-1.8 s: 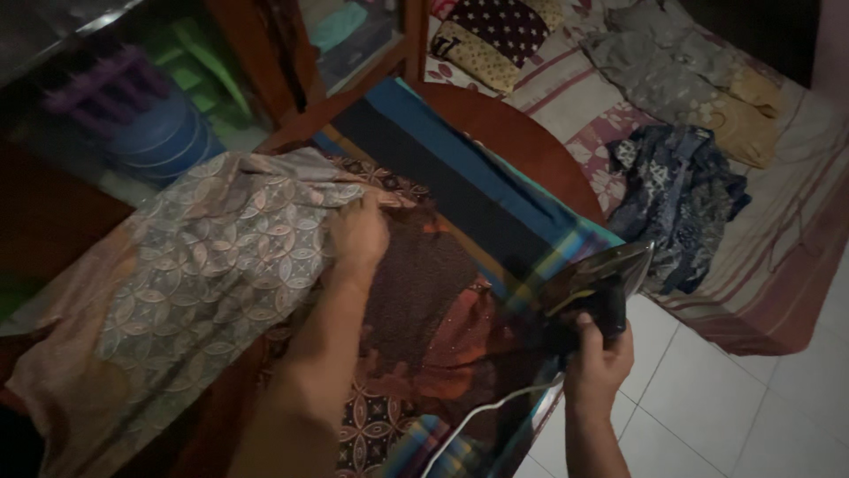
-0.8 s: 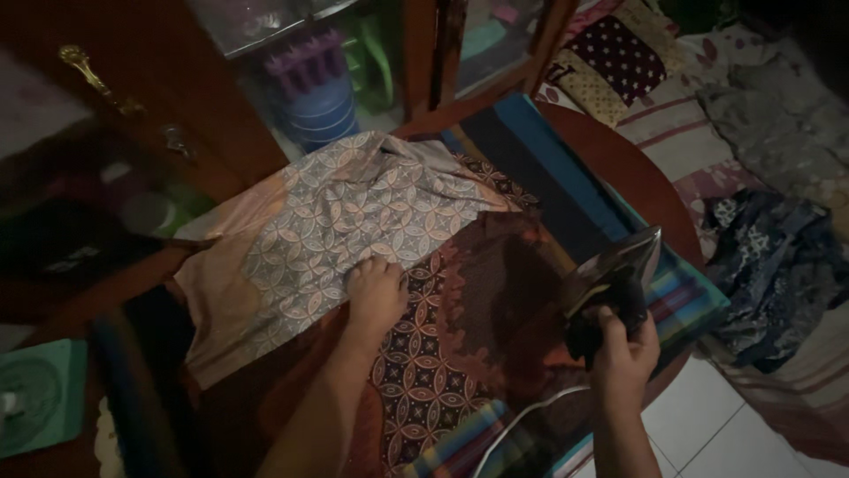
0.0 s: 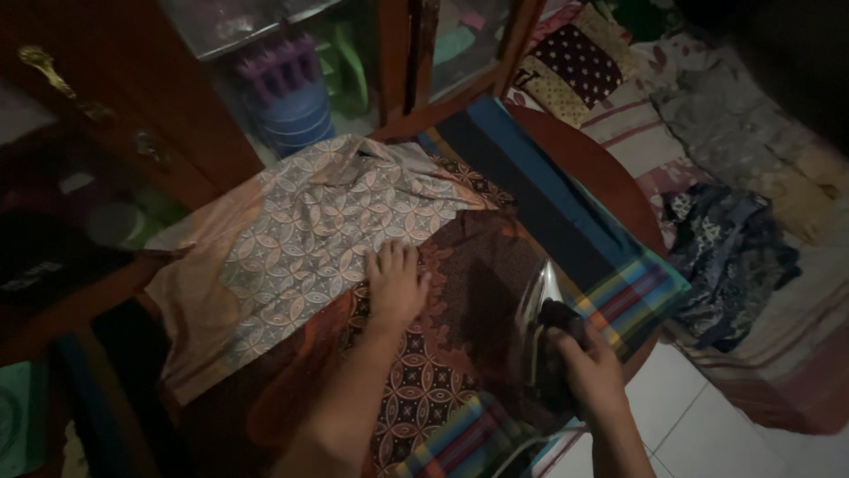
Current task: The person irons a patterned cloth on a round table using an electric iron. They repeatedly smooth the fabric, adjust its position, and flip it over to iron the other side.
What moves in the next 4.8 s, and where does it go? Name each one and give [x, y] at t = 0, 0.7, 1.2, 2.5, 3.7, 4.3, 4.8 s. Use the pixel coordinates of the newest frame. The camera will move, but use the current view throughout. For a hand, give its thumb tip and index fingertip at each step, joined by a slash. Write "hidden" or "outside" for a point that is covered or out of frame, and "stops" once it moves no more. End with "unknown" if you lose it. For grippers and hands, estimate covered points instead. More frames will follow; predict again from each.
electric iron with white cord: [547, 339] [527, 373] [469, 355] [399, 361] [278, 453] outside outside
left hand: [430, 273]/[411, 245] [449, 234]/[446, 219] [373, 325]/[353, 295] [250, 446]/[194, 414] outside outside outside
right hand: [557, 332]/[554, 327] [534, 376]/[527, 369] [461, 352]/[473, 357] [381, 336]/[402, 332] [241, 443]/[263, 417] outside/[277, 462] outside

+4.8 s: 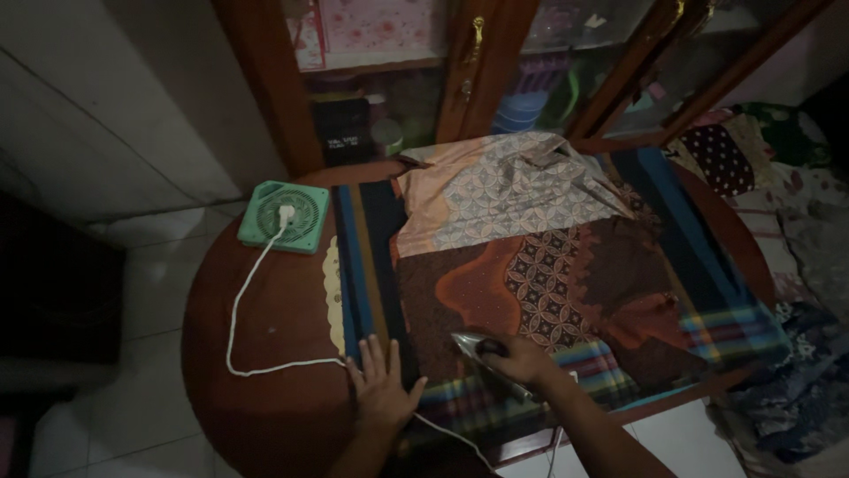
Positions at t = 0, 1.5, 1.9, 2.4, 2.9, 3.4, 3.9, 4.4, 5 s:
electric iron with white cord: [494, 364] [449, 300] [448, 293] [435, 297] [435, 349] [484, 352] [550, 339] [574, 334] [553, 302]
left hand: [424, 378]/[389, 341] [397, 297]/[394, 270] [398, 299]/[369, 262] [389, 306]/[356, 274] [397, 390]/[374, 353] [420, 351]/[410, 320] [459, 353]/[437, 315] [458, 338]/[436, 309] [467, 315]/[445, 277]
right hand: [485, 359]/[485, 341] [439, 292]/[444, 280] [435, 283]/[443, 274] [426, 286]/[431, 274] [422, 329]/[436, 323] [475, 326]/[488, 323] [552, 307]/[564, 312] [585, 300]/[589, 321] [558, 282]/[562, 293]

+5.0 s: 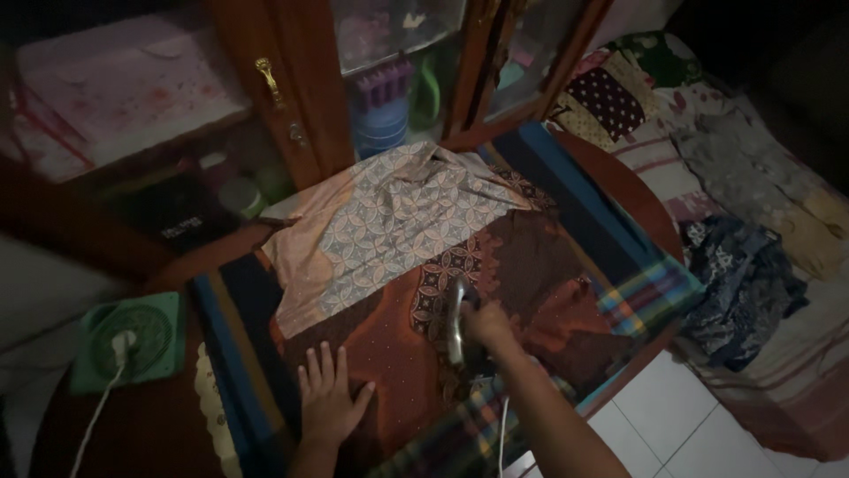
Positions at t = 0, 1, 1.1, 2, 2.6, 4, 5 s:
electric iron with white cord: [466, 327] [442, 336] [416, 356] [427, 322] [411, 356] [432, 408] [497, 358]
left hand: [371, 383]/[338, 347] [349, 378]/[316, 349] [343, 380]/[311, 352] [341, 384]/[309, 357] [315, 410]/[287, 385] [369, 426]/[340, 391] [385, 431]/[343, 392]
right hand: [463, 305]/[473, 312] [436, 319]/[453, 315] [410, 345]/[420, 333] [415, 298]/[433, 293] [397, 341]/[410, 327] [422, 384]/[440, 391] [502, 324]/[501, 340]

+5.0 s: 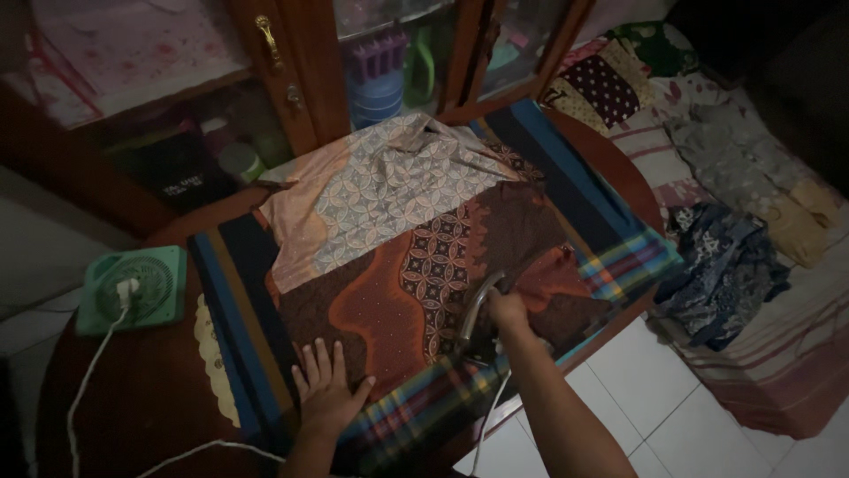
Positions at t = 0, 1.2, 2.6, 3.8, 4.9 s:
electric iron with white cord: [483, 320] [411, 287] [337, 347] [354, 366] [468, 288]
left hand: [373, 377]/[334, 341] [353, 384]/[319, 350] [272, 297]/[266, 296] [268, 338]/[256, 323] [364, 344]/[340, 311]
right hand: [489, 288]/[488, 304] [397, 272]/[411, 261] [318, 336]/[336, 322] [345, 360]/[362, 337] [478, 258]/[477, 274]

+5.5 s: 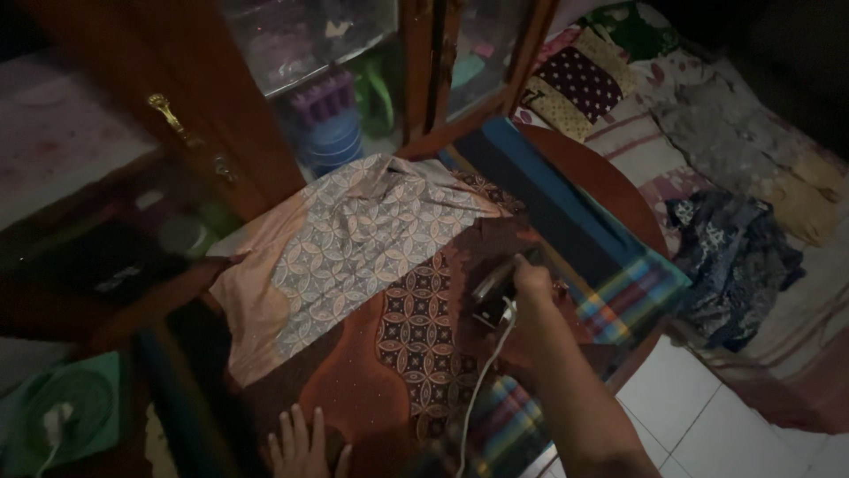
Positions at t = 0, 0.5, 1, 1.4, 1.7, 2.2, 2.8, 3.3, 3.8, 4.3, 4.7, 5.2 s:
electric iron with white cord: [501, 289] [512, 255] [506, 266] [430, 333] [435, 326] [458, 296] [463, 269] [442, 298] [409, 365] [432, 317] [437, 295] [433, 339]
left hand: [346, 447]/[316, 409] [345, 453]/[321, 407] [349, 453]/[319, 408] [346, 444]/[314, 401] [346, 422]/[316, 391] [381, 390]/[355, 351] [381, 387]/[354, 352] [338, 421]/[305, 387] [323, 429]/[283, 399] stops
right hand: [515, 255]/[527, 276] [533, 220]/[531, 235] [520, 237]/[516, 246] [429, 319]/[434, 328] [431, 310]/[443, 313] [461, 267]/[471, 277] [466, 237]/[470, 253] [442, 278]/[445, 293] [403, 349]/[418, 347] [430, 297]/[442, 304] [434, 265]/[442, 274] [428, 311]/[432, 313]

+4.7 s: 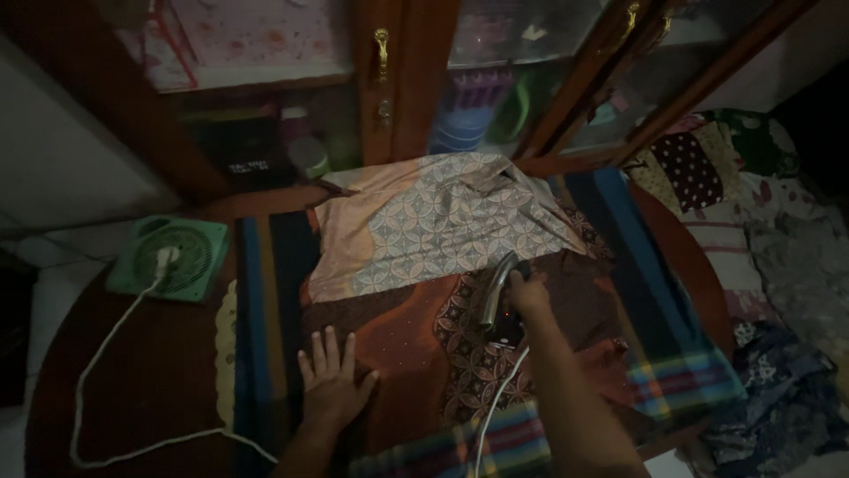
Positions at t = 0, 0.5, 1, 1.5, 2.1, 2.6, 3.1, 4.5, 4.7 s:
electric iron with white cord: [503, 301] [491, 337] [469, 326] [460, 326] [390, 347] [351, 363] [349, 411] [493, 398] [504, 395]
left hand: [375, 373]/[347, 332] [374, 374]/[344, 332] [351, 382]/[323, 344] [347, 383]/[317, 345] [305, 418]/[274, 381] [277, 430]/[264, 399] [271, 437]/[261, 400] [366, 436]/[342, 391] [365, 417]/[341, 376]
right hand: [512, 273]/[513, 285] [497, 310]/[498, 314] [470, 298]/[470, 306] [457, 294]/[462, 299] [381, 318]/[386, 318] [333, 336]/[343, 333] [335, 387]/[355, 368] [508, 368]/[510, 377] [528, 362]/[519, 383]

